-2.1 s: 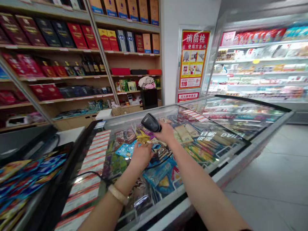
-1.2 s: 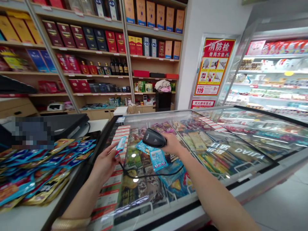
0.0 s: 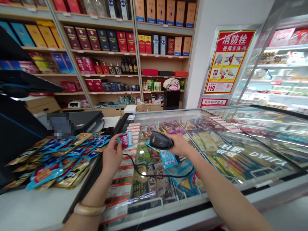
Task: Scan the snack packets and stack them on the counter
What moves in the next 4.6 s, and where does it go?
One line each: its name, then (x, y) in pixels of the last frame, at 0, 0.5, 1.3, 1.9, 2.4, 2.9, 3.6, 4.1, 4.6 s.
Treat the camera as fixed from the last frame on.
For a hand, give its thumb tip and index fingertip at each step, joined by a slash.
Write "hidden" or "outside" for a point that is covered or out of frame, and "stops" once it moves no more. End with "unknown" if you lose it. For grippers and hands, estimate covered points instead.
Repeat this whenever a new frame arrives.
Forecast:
black barcode scanner: (161, 141) (165, 137) (171, 129) (171, 129) (169, 131) (159, 141) (158, 142) (168, 133) (169, 132)
blue and red snack packet: (126, 140) (39, 140) hidden hidden hidden hidden hidden hidden hidden
light blue snack packet: (168, 158) (168, 158) (168, 158) (167, 153) (146, 137) (138, 135) (138, 135) (79, 139) (42, 138)
left hand: (122, 141)/(122, 135) (29, 145)/(30, 145) (148, 145)/(146, 140) (164, 159)/(159, 155) (144, 144)/(140, 147) (139, 142)/(136, 145) (139, 142)/(136, 146) (86, 135)/(83, 137) (41, 143)/(40, 150)
right hand: (165, 148)/(160, 142) (168, 144)/(166, 140) (174, 137)/(173, 131) (174, 137)/(172, 129) (170, 139)/(169, 133) (161, 149)/(159, 143) (161, 149)/(159, 144) (170, 141)/(168, 135) (171, 139)/(169, 133)

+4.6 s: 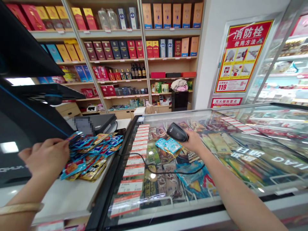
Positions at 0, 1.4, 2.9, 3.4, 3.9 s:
black barcode scanner: (177, 133) (176, 132) (170, 143) (170, 142) (172, 140)
light blue snack packet: (172, 146) (149, 138) (129, 135) (74, 137) (80, 133)
left hand: (72, 141)/(71, 147) (148, 141)/(143, 141) (128, 140)/(124, 140) (76, 142)/(79, 144) (81, 142)/(85, 136)
right hand: (180, 140)/(178, 134) (179, 140)/(177, 134) (174, 149)/(171, 145) (175, 148)/(173, 144) (176, 146)/(172, 142)

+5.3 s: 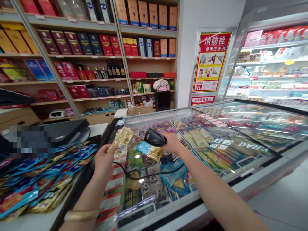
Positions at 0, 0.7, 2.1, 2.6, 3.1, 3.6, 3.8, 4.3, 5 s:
black barcode scanner: (155, 138) (145, 152) (150, 146) (155, 138) (159, 134) (157, 135) (154, 139) (146, 149) (146, 150)
gold snack packet: (123, 138) (116, 141) (7, 165) hidden hidden hidden hidden hidden hidden
light blue snack packet: (144, 148) (144, 148) (144, 148) (144, 148) (145, 148) (130, 147) (120, 148) (117, 149) (117, 150)
left hand: (118, 145)/(114, 148) (115, 147)/(111, 151) (18, 163)/(25, 165) (54, 157)/(49, 147) (142, 147)/(137, 145) (131, 149)/(125, 146) (122, 149)/(115, 148) (119, 150)/(112, 150) (119, 150)/(112, 150)
right hand: (159, 145)/(158, 141) (149, 159)/(150, 153) (154, 153)/(150, 145) (160, 145)/(157, 140) (162, 142)/(161, 136) (161, 143)/(160, 138) (158, 146)/(156, 141) (151, 156)/(150, 151) (151, 156)/(150, 151)

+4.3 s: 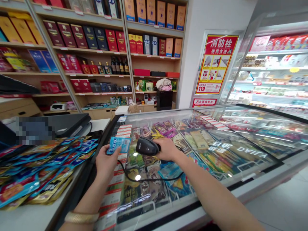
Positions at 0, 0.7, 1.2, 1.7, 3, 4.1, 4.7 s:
black barcode scanner: (148, 147) (148, 148) (149, 147) (151, 144) (163, 129) (150, 146) (151, 145)
light blue snack packet: (119, 145) (119, 146) (116, 145) (14, 145) hidden hidden hidden
gold snack packet: (157, 153) (157, 153) (157, 153) (157, 153) (156, 147) (125, 142) (124, 141)
left hand: (121, 146)/(114, 146) (120, 146)/(114, 146) (118, 145)/(113, 146) (29, 146)/(36, 141) (155, 153)/(150, 148) (125, 149)/(121, 149) (125, 149)/(122, 148)
right hand: (152, 154)/(152, 149) (152, 155)/(151, 149) (154, 154)/(153, 149) (152, 152)/(151, 144) (164, 137)/(165, 130) (150, 156)/(152, 149) (151, 155)/(153, 147)

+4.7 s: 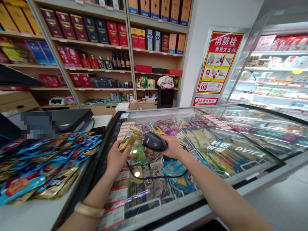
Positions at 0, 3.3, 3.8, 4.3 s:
black barcode scanner: (155, 142) (143, 158) stops
gold snack packet: (129, 138) (1, 149) (14, 143) (54, 142)
right hand: (155, 152)/(157, 145) (149, 164)/(144, 157) stops

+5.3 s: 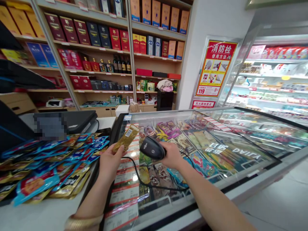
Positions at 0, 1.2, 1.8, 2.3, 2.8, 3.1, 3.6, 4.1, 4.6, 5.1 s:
black barcode scanner: (153, 148) (167, 136) (164, 138) (161, 139) (163, 137) (162, 138) (158, 142) (157, 144) (177, 130) (177, 132)
light blue snack packet: hidden hidden hidden (20, 147) (104, 139) (135, 136) (137, 142) (136, 141) (142, 142) (148, 145)
gold snack packet: (126, 139) (152, 143) (160, 150) stops
left hand: (125, 145)/(123, 142) (146, 146)/(145, 141) (116, 136)/(111, 127) (56, 145)/(57, 147) unknown
right hand: (156, 157)/(156, 152) (168, 144)/(168, 138) (166, 145)/(167, 140) (164, 148)/(163, 140) (165, 145)/(165, 138) (163, 148)/(163, 139) (161, 152)/(159, 142) (159, 154)/(159, 145) (177, 137)/(179, 133) (179, 139)/(180, 135)

